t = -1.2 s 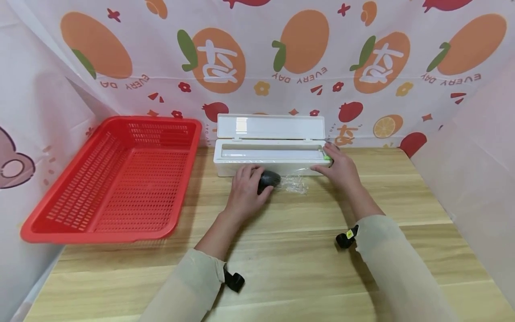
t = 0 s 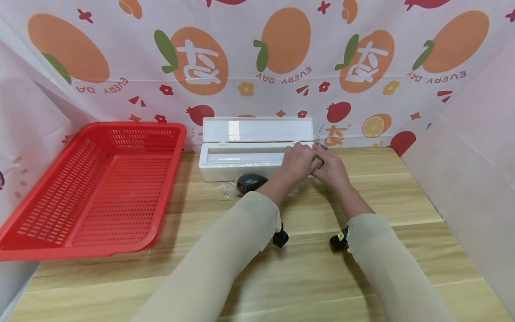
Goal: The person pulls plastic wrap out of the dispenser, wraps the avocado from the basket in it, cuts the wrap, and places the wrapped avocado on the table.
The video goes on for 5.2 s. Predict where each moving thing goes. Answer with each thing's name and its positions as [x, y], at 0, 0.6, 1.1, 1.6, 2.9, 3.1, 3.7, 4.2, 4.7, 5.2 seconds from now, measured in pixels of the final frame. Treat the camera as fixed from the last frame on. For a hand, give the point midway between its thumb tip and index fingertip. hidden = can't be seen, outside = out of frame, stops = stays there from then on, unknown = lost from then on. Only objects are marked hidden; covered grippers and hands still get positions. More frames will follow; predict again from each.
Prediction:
green slide cutter: hidden hidden hidden hidden hidden hidden hidden [232, 161] [211, 158] [204, 161]
left hand: [303, 159] [301, 158] [300, 159] [297, 160] [258, 162] [251, 162] [241, 162] [216, 165] [197, 166] [190, 166]

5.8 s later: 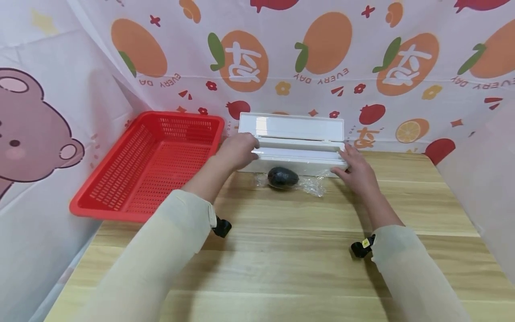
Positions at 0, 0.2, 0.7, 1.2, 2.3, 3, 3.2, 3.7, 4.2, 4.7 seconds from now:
sheet of clear plastic wrap: [307, 184] [307, 184] [309, 189] [309, 191] [287, 180] [292, 180] [292, 181] [296, 185] [285, 183] [283, 184]
left hand: [246, 155] [262, 166] [272, 176] [275, 172] [269, 177] [266, 179] [268, 179] [272, 184] [266, 179] [262, 174]
right hand: [322, 159] [323, 166] [319, 193] [314, 191] [274, 183] [286, 177] [287, 180] [290, 178] [277, 180] [275, 176]

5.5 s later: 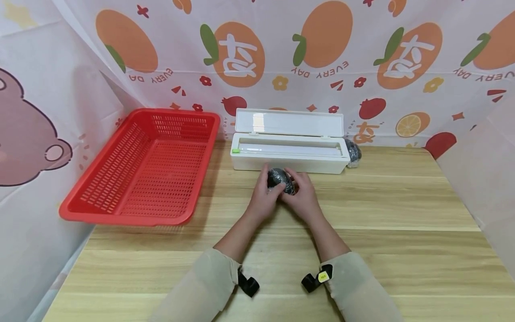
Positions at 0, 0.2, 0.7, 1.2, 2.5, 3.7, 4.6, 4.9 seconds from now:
dark avocado: [280, 181] [279, 184] [271, 190] [279, 191] [290, 189] [291, 186] [279, 182] [278, 182]
sheet of clear plastic wrap: [282, 182] [280, 184] [272, 190] [279, 192] [292, 187] [291, 185] [279, 181] [278, 180]
left hand: [261, 171] [257, 168] [252, 171] [260, 178] [265, 175] [276, 177] [256, 166] [262, 167]
right hand: [267, 180] [261, 184] [252, 193] [258, 181] [268, 181] [280, 173] [266, 177] [263, 177]

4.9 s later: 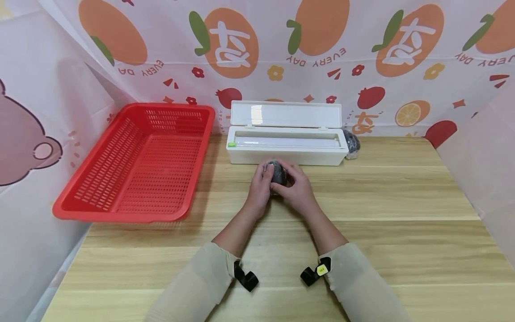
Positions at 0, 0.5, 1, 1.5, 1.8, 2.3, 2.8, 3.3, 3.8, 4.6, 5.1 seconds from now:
dark avocado: [275, 176] [265, 176] [265, 179] [264, 179] [266, 175] [275, 171] [277, 171] [276, 171] stops
sheet of clear plastic wrap: [275, 174] [265, 175] [265, 179] [264, 178] [266, 174] [275, 171] [277, 171] [276, 171] stops
left hand: [258, 161] [245, 162] [250, 167] [248, 165] [245, 160] [250, 165] [252, 168] [261, 172] [259, 168] stops
right hand: [259, 172] [258, 177] [258, 179] [258, 177] [256, 176] [269, 171] [275, 167] stops

